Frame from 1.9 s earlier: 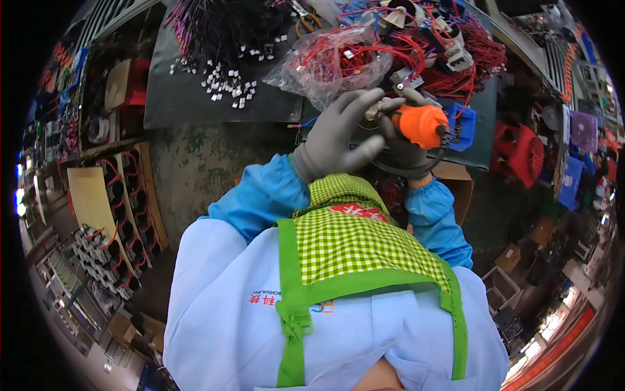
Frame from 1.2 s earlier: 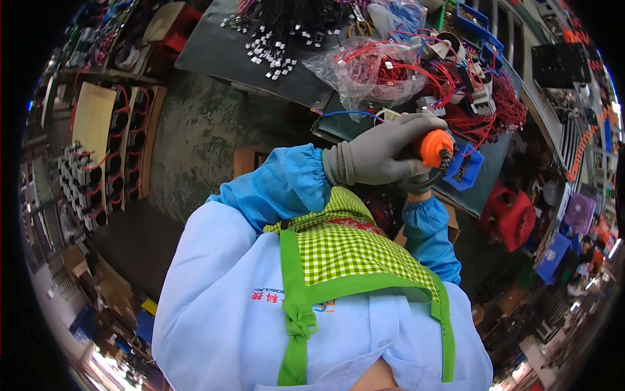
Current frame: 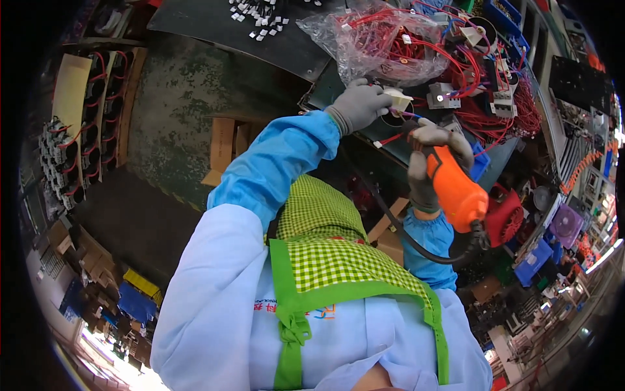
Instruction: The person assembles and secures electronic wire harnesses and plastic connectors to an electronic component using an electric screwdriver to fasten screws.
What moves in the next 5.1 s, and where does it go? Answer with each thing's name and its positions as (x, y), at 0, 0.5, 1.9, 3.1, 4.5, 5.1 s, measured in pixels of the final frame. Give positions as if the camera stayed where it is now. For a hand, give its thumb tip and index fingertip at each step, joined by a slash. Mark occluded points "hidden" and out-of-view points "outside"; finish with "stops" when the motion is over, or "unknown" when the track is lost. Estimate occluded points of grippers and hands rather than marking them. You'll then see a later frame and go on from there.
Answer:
orange and black electric screwdriver: (444, 173) (456, 174) (479, 177) (473, 168) (461, 159) (475, 182)
white cylindrical capacitor with blue wire: (395, 106) (399, 108) (400, 107) (398, 107) hidden (410, 112)
left hand: (386, 113)/(389, 106) (391, 115)/(391, 107) (393, 115)/(388, 110) (391, 117)/(386, 113) (443, 180)/(475, 120) (464, 220)/(517, 166)
right hand: (423, 145)/(456, 136) (432, 150)/(471, 140) (475, 170)/(507, 148) (461, 157)/(499, 140) (431, 137)/(463, 120) (450, 138)/(474, 122)

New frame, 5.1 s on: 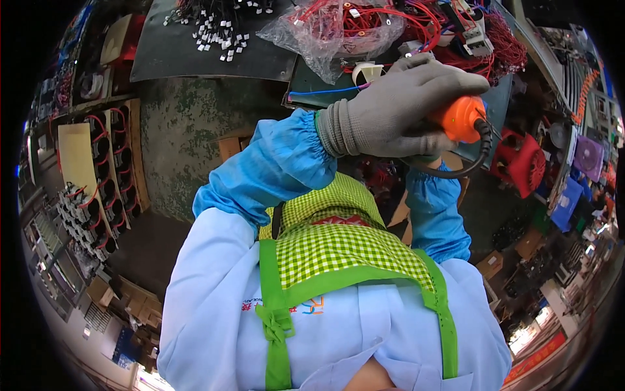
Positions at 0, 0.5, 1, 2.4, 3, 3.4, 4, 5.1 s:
orange and black electric screwdriver: (451, 117) (436, 109) (431, 110) (429, 175) (407, 173) (413, 189) (494, 324) (511, 377)
white cylindrical capacitor with blue wire: (368, 75) (374, 75) (375, 78) (367, 69) (353, 76) (346, 70) (354, 70) (361, 75)
left hand: (448, 158)/(480, 81) (374, 93)/(376, 74) (371, 92)/(379, 73) (364, 59)/(353, 60) (345, 67)/(344, 46) (337, 82)/(347, 40) (344, 85)/(350, 38) (351, 100)/(348, 51)
right hand: (415, 86)/(435, 63) (399, 93)/(435, 67) (392, 98)/(419, 72) (410, 177)/(429, 153) (399, 180)/(421, 157) (402, 199)/(426, 184) (489, 318)/(507, 316) outside

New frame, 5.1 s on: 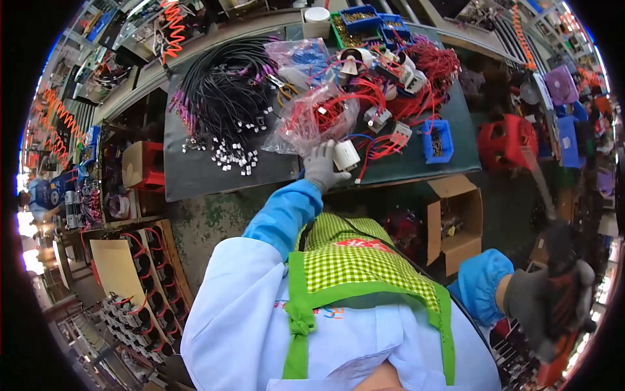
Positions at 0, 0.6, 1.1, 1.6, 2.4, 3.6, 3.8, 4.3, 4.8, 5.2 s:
orange and black electric screwdriver: (561, 298) (553, 250) (545, 232) (544, 232) (549, 209) (515, 172) (526, 166) (521, 177) (519, 178) (514, 170)
small brass screw: hidden hidden hidden hidden hidden (416, 132) (434, 119) (431, 136) (432, 146) (418, 143)
left hand: (348, 175)/(329, 140) (350, 166)/(341, 133) (437, 159)/(435, 153) (429, 147)/(425, 147) (454, 127)/(456, 130) (408, 131)/(417, 129) (386, 139)/(389, 138) (306, 123)/(302, 124) (305, 133)/(307, 139) (332, 130)/(332, 126)
right hand: (548, 360)/(580, 322) (545, 285)/(584, 240) (545, 248)/(563, 211) (541, 233)/(556, 210) (556, 233)/(554, 189) (528, 190)/(527, 138) (542, 188)/(538, 136) (534, 195)/(537, 144) (533, 188)/(531, 147) (527, 177)/(521, 135)

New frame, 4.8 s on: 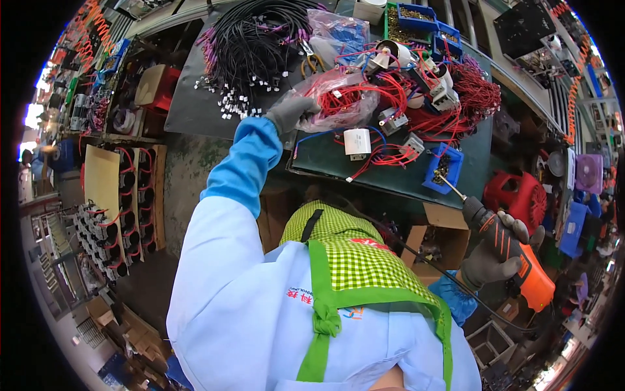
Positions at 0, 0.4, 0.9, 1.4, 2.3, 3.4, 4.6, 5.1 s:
orange and black electric screwdriver: (511, 249) (511, 239) (503, 244) (500, 241) (447, 228) (417, 220) (408, 182) (414, 182)
grey metal block with red wires: (413, 148) (413, 148) (413, 148) (413, 148) (413, 148) (413, 148) (415, 132) (414, 128)
short red wire with ring terminal: hidden (340, 98) (354, 112) (354, 163) (434, 194) (364, 162) (390, 155) (393, 144)
small brass screw: (436, 173) (423, 162) (419, 171) (417, 180) hidden hidden hidden hidden
left hand: (316, 106)/(317, 112) (341, 113)/(343, 108) (360, 139)/(357, 104) (348, 183)/(363, 165) (422, 200)/(431, 193) (372, 170)/(361, 165) (392, 173)/(394, 168) (392, 167)/(396, 160)
right hand: (519, 269)/(538, 225) (520, 255)/(534, 207) (511, 259)/(532, 211) (508, 256)/(526, 211) (419, 253)/(426, 211) (394, 227)/(405, 201) (391, 193)/(395, 173) (396, 192)/(401, 169)

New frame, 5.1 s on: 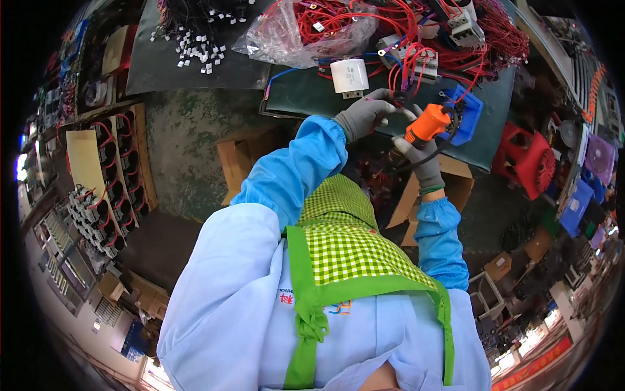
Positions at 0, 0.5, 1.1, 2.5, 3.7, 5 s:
orange and black electric screwdriver: (421, 131) (413, 120) (418, 119) (437, 142) (431, 113) (487, 134)
grey metal block with red wires: (424, 64) (424, 62) (425, 63) (423, 87) hidden (435, 94)
short red wire with ring terminal: (394, 80) (395, 77) (401, 73) (337, 76) hidden (384, 91)
left hand: (393, 109)/(399, 100) (407, 96)/(406, 105) (413, 103)/(413, 97) (398, 103)/(404, 92) (384, 74)/(380, 70) (365, 96)/(373, 93)
right hand: (397, 142)/(405, 113) (397, 132)/(397, 114) (400, 134)/(403, 119) (417, 153)/(423, 122) (430, 117)/(414, 98) (475, 132)/(494, 93)

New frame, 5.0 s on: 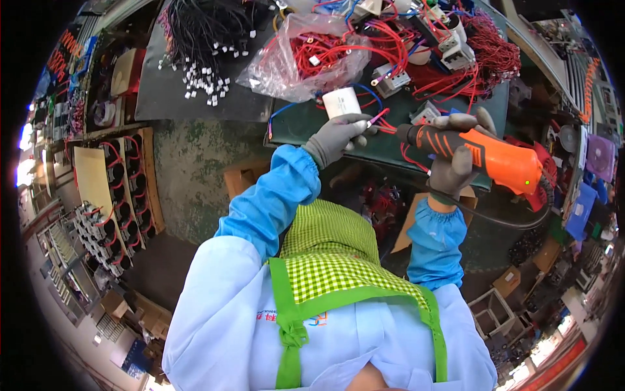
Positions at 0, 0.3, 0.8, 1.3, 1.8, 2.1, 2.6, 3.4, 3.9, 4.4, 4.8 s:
orange and black electric screwdriver: (474, 152) (507, 205) (544, 269) (452, 284) (386, 269) (364, 258) (372, 252) (428, 344) (416, 362) (471, 323) (485, 249)
short red wire with ring terminal: (377, 118) (352, 110) (376, 111) hidden hidden hidden hidden (386, 258) (351, 230) (326, 141) (297, 177)
left hand: (359, 125)/(367, 122) (353, 118)/(361, 117) (400, 112)/(403, 119) (370, 194)/(365, 195) (353, 171)/(352, 169) (350, 157)/(349, 154) (358, 155)/(357, 152) (412, 207)/(419, 226) (382, 173)/(399, 188) (331, 137)/(346, 119) (314, 144)/(321, 134)
right hand: (460, 153)/(478, 111) (514, 234)/(537, 166) (534, 319)/(577, 282) (439, 296)/(476, 272) (372, 273)/(397, 262) (352, 251)/(369, 247) (360, 248)/(378, 244) (409, 338)/(448, 332) (389, 366)/(460, 351) (451, 350)/(529, 298) (473, 260)/(527, 201)

